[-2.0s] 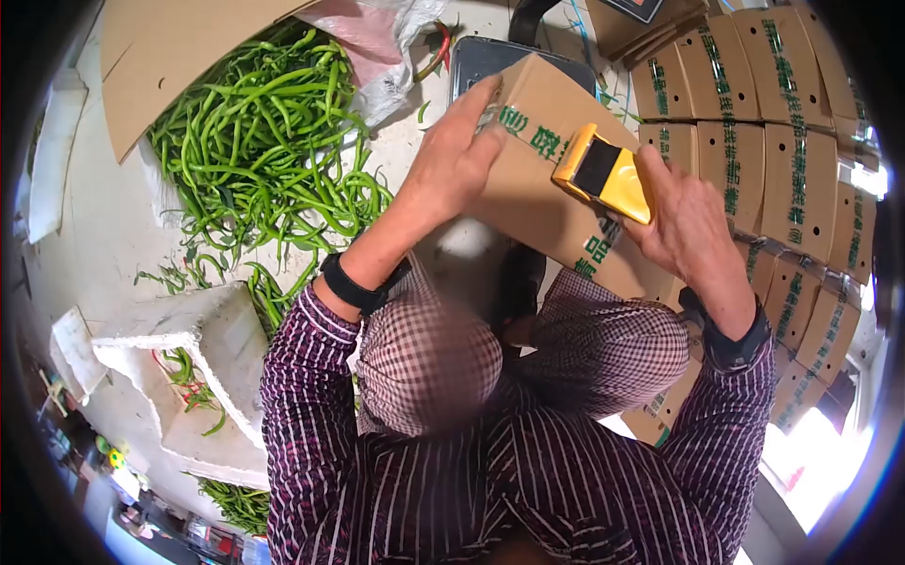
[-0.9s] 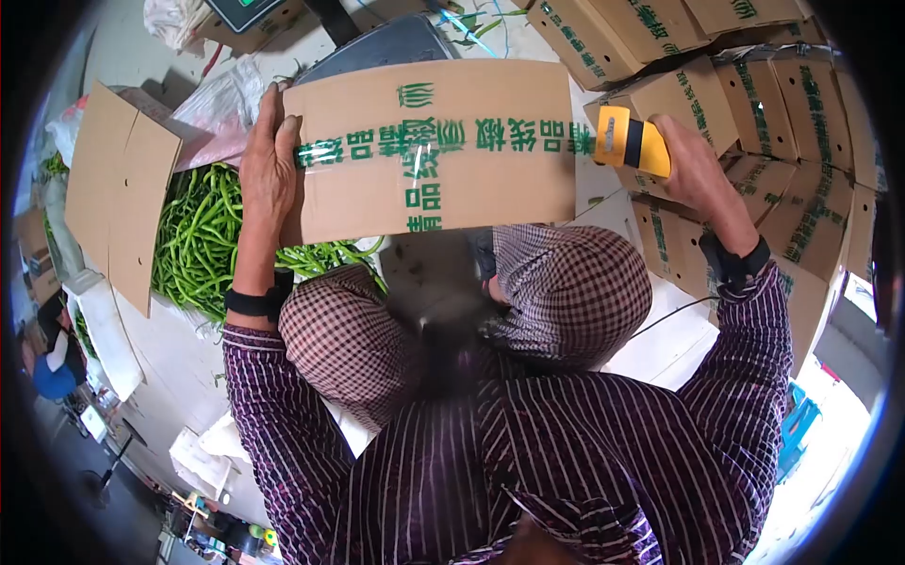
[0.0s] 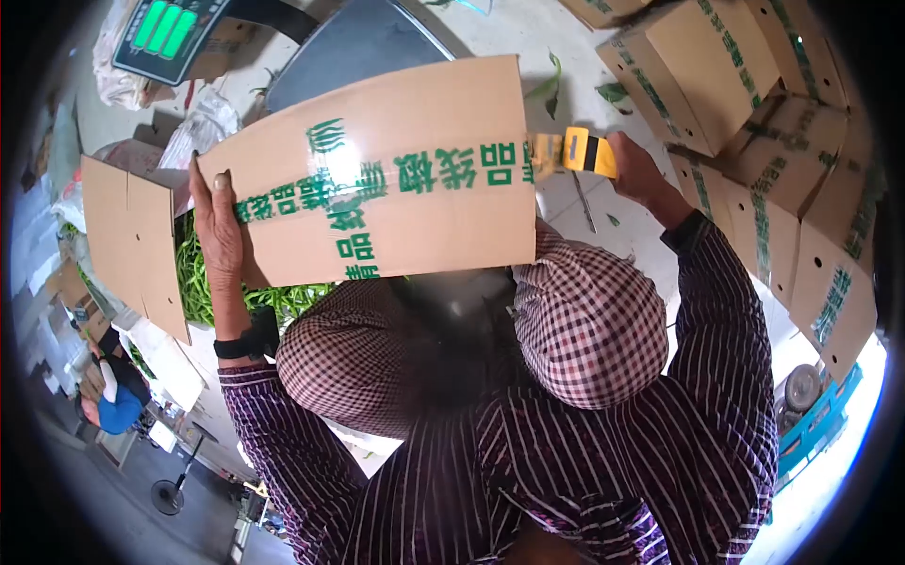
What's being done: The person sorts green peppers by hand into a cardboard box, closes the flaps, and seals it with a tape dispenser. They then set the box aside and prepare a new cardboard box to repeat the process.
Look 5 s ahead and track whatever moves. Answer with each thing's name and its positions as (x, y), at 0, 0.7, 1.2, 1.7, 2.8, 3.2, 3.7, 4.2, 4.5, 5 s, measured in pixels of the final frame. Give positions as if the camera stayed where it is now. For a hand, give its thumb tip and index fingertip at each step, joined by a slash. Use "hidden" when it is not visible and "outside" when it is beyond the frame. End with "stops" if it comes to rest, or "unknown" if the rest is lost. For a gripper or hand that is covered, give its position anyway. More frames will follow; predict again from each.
cardboard box with green-printed tape: (379, 177) (388, 171) (391, 156) (391, 156) (391, 156) (391, 156) (393, 154) (374, 169) (335, 207) (341, 208)
yellow tape dispenser: (587, 153) (471, 170) (218, 249) (197, 269) (178, 270) (179, 269) (165, 277) (154, 278) (155, 286) (163, 297)
left hand: (218, 174)/(198, 155) (201, 206)/(197, 179) (154, 318)/(183, 252) (178, 310)/(196, 293) (248, 213)/(260, 210) (275, 194)/(276, 185) (276, 193)/(271, 174) (263, 210)/(258, 189) (237, 260)/(219, 238) (238, 269)/(202, 227)
right hand: (609, 165)/(605, 144) (550, 138)/(535, 115) (277, 303)/(204, 232) (235, 304)/(179, 262) (205, 307)/(147, 260) (206, 303)/(150, 269) (192, 303)/(130, 261) (170, 314)/(121, 246) (179, 321)/(122, 255) (195, 350)/(136, 265)

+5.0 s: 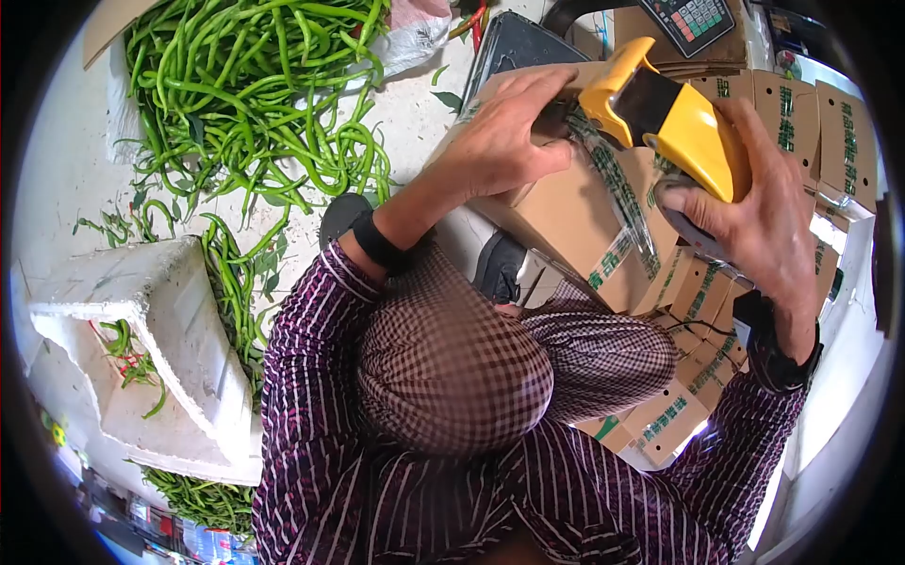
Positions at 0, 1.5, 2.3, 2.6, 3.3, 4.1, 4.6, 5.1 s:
cardboard box with green-printed tape: (573, 195) (600, 212) (595, 213) (591, 210) (571, 200) (627, 235) (676, 305) (707, 304)
yellow tape dispenser: (670, 127) (652, 281) (620, 256) hidden hidden (570, 267) stops
left hand: (564, 148)/(564, 66) (623, 109)/(615, 71) (609, 97)/(589, 41) (611, 91)/(588, 33) (591, 107)/(585, 48) (546, 180)/(528, 149) (759, 365)/(770, 322) (684, 313)/(684, 284)
right hand: (657, 213)/(707, 104) (684, 317)/(694, 293) (649, 281)/(653, 269) (584, 255)/(587, 241) (664, 235)/(684, 221) (682, 278)/(662, 254) (636, 336)/(633, 309) (662, 357)/(660, 317)

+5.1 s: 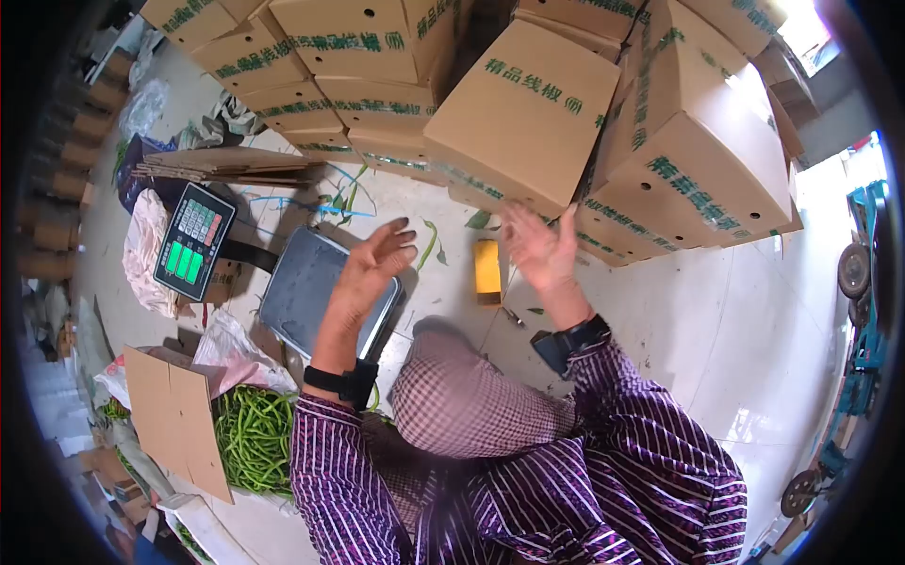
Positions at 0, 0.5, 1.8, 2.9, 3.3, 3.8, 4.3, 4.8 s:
plain cardboard box: hidden hidden (214, 175) (230, 157) (262, 172) (317, 208) (372, 227) (267, 394)
left hand: (412, 253)/(404, 222) (394, 292)/(396, 273) (266, 388)/(265, 357) (306, 383)/(293, 348) (315, 397)/(303, 362) (320, 420)/(302, 391) (256, 492)/(242, 452) (166, 378)/(171, 367)
right hand: (577, 204)/(511, 201) (571, 179)/(537, 187) (230, 180)/(231, 158) (247, 149)/(245, 132) (325, 170)/(319, 144) (359, 194)/(359, 174) (606, 222)/(606, 197) (320, 392)/(313, 365)

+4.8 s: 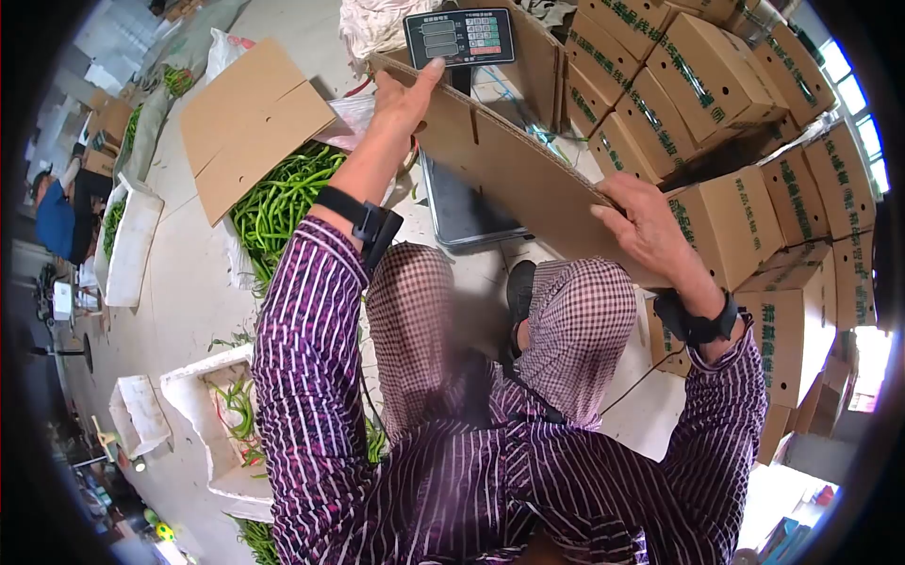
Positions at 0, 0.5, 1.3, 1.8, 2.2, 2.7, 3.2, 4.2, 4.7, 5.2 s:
plain cardboard box: (516, 169) (540, 165) (522, 154) (527, 147) (529, 139) (515, 147) (512, 160) (511, 168) (499, 193) (497, 196)
left hand: (444, 60)/(405, 65) (418, 77)/(410, 67) (451, 144)/(459, 112) (441, 114)/(439, 111) (404, 86)/(437, 100) (444, 104)/(417, 89) (421, 118)/(422, 106) (441, 113)/(436, 92) (437, 98)/(430, 93) (438, 98)/(429, 94)
right hand: (602, 212)/(605, 195) (630, 159)/(630, 160) (552, 166)/(543, 136) (514, 156)/(497, 123) (506, 168)/(480, 138) (583, 96)/(572, 66) (590, 175)/(587, 146) (609, 161)/(622, 136) (641, 278)/(640, 274) (605, 287)/(605, 281)

